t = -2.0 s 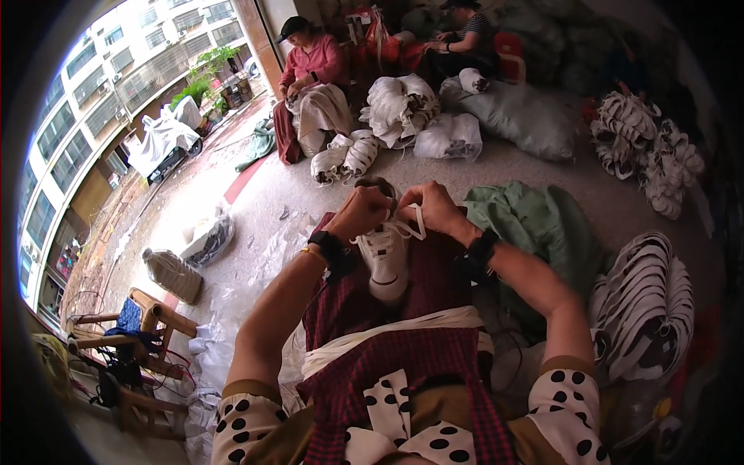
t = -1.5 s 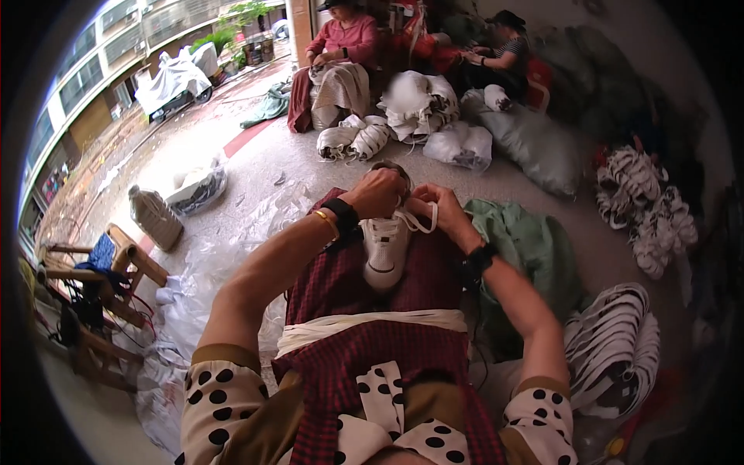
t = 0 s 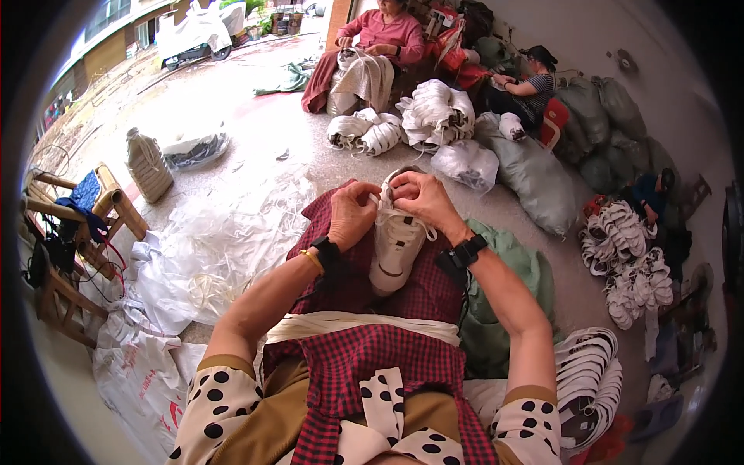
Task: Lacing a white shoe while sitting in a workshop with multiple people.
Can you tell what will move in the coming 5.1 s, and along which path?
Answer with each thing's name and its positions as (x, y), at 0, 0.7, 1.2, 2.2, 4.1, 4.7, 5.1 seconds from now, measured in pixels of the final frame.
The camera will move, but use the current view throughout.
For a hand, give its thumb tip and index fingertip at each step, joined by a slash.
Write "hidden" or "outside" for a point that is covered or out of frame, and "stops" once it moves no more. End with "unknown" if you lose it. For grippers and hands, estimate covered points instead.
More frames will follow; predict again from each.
white sneaker upper: (396, 238) (405, 236) (405, 236) (477, 238) (497, 389) stops
white shoelace: (398, 212) (402, 206) (399, 214) (509, 205) hidden hidden hidden
left hand: (373, 199)/(379, 193) (370, 186)/(372, 187) (353, 203)/(357, 191) (398, 181)/(396, 183) (410, 168)/(400, 167) (389, 194)/(387, 182) (363, 240)/(365, 235)
right hand: (399, 202)/(393, 188) (428, 188)/(427, 178) (402, 205)/(407, 184) (502, 184)/(477, 183) (399, 204)/(417, 196) (419, 197)/(419, 193) (418, 277)/(419, 270)

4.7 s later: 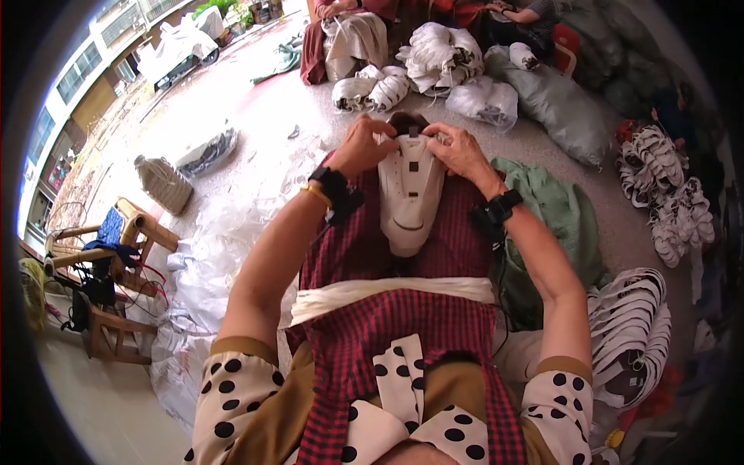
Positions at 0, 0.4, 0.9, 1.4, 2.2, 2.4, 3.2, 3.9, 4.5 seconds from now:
white shoelace: hidden hidden hidden hidden (373, 76) (393, 107) (460, 235) (439, 195) (433, 194)
left hand: (395, 143)/(391, 132) (373, 198)/(375, 193) (415, 255)/(409, 253) (458, 220)/(451, 232) (190, 82)/(188, 96) (442, 185)/(446, 188) (411, 207)/(406, 210) (402, 197)/(396, 200) (403, 199)/(398, 200)
right hand: (427, 141)/(428, 137) (439, 227)/(441, 219) (453, 266)/(452, 262) (467, 213)/(465, 209) (579, 211)/(580, 212) (550, 193)/(545, 182) (421, 203)/(420, 201) (433, 194)/(434, 193) (432, 195)/(433, 194)

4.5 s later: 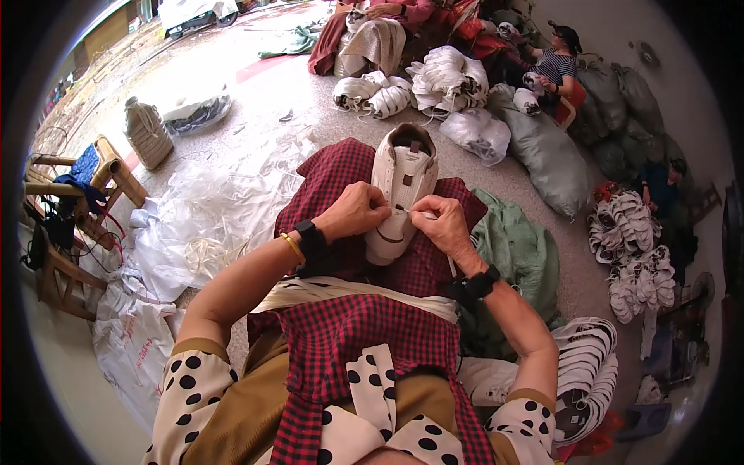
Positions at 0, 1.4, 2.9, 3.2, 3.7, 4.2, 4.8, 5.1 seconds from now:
white shoelace: (416, 213) (400, 206) (390, 202) (395, 205) (397, 205) (404, 208) (394, 205) (396, 205)
left hand: (387, 211)/(380, 211) (389, 208)/(392, 201) (328, 173)/(320, 177) (337, 176)/(329, 180) (350, 194)/(366, 178) (381, 197)/(370, 199) (359, 203)/(375, 194) (366, 201)/(371, 197)
right hand: (416, 214)/(416, 213) (405, 209)/(406, 202) (422, 207)/(424, 208) (444, 209)/(446, 206) (421, 224)/(429, 203) (433, 211)/(433, 217) (417, 221)/(417, 205) (419, 217)/(419, 214)

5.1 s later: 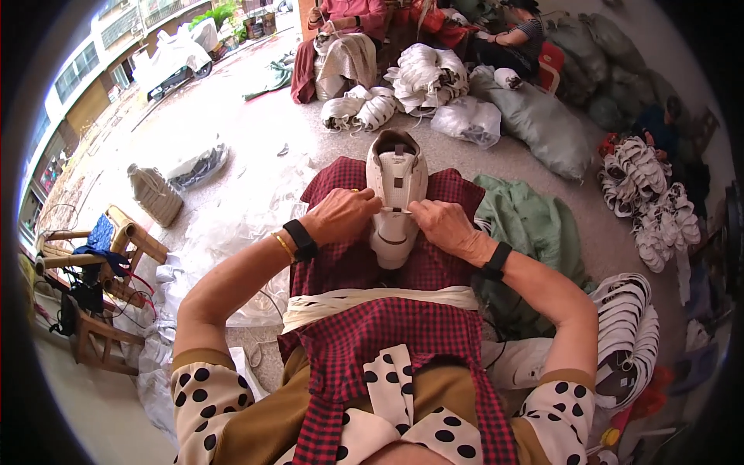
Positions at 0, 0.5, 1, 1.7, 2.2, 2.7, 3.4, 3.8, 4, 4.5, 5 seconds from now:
left hand: (366, 213)/(371, 207) (188, 196)/(191, 196) (136, 223)/(131, 215) (220, 179)/(225, 173) (361, 186)/(375, 180) (356, 212)/(362, 208) (359, 213)/(367, 210) (373, 205)/(375, 200) (379, 205)/(381, 199) (378, 203)/(389, 195) (374, 204)/(380, 203)
right hand: (420, 215)/(420, 213) (564, 217)/(565, 218) (646, 236)/(647, 232) (548, 204)/(547, 200) (425, 204)/(424, 200) (424, 200)/(419, 198) (422, 208)/(420, 204) (418, 207)/(419, 202) (418, 206)/(420, 203) (421, 206)/(411, 193) (414, 206)/(415, 203)

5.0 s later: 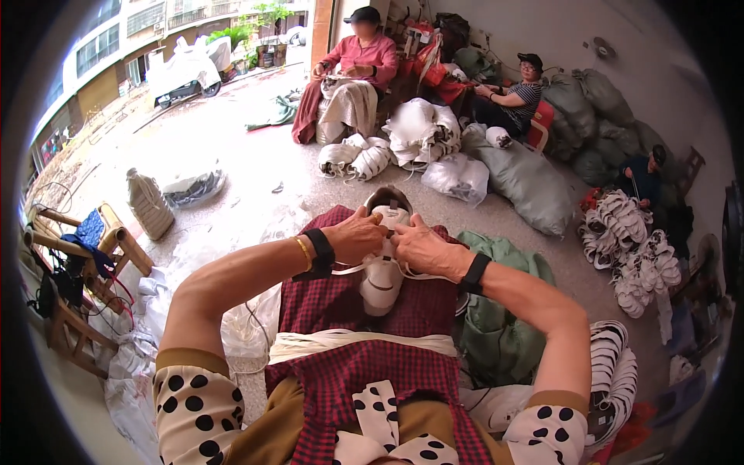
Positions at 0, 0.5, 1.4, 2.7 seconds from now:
white shoelace: (387, 260) (418, 279) (415, 276) (367, 187)
left hand: (366, 254)/(372, 254) (377, 254)/(370, 248) (397, 257)/(400, 255) outside
right hand: (403, 260)/(404, 256) (405, 259)/(407, 255) (404, 214)/(398, 223) (406, 239)/(400, 243)

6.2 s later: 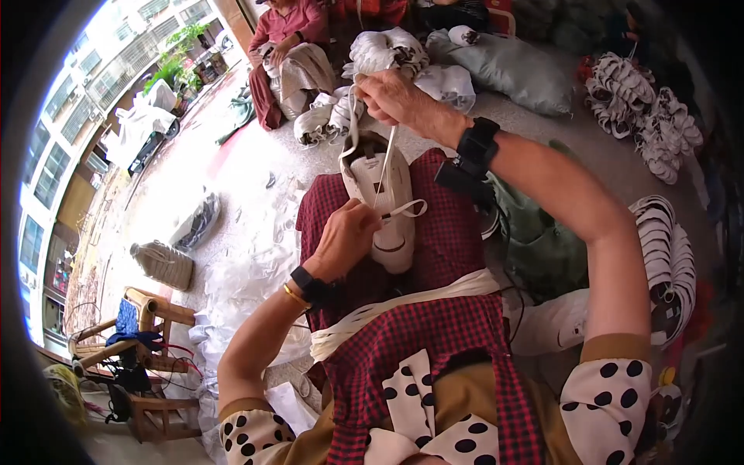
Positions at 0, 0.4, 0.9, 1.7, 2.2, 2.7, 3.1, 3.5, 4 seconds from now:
white shoelace: (388, 160) (387, 165) (382, 165) (371, 141) (376, 148) (361, 148) (365, 147) (374, 137) (352, 153)
left hand: (376, 222)/(372, 215) (374, 230)/(369, 224) (376, 227)/(371, 220) (424, 211)/(418, 206) (435, 245)/(436, 235) (382, 274)/(392, 254) (373, 214)/(374, 213) (372, 217)/(369, 212) (357, 210)/(356, 206)
right hand: (353, 76)/(352, 102) (348, 85)/(355, 107) (337, 87)/(343, 106) (356, 78)/(367, 97) (377, 72)/(390, 87) (296, 21)/(298, 31) (311, 41)/(320, 68) (320, 30)/(330, 56) (315, 4)/(328, 42)

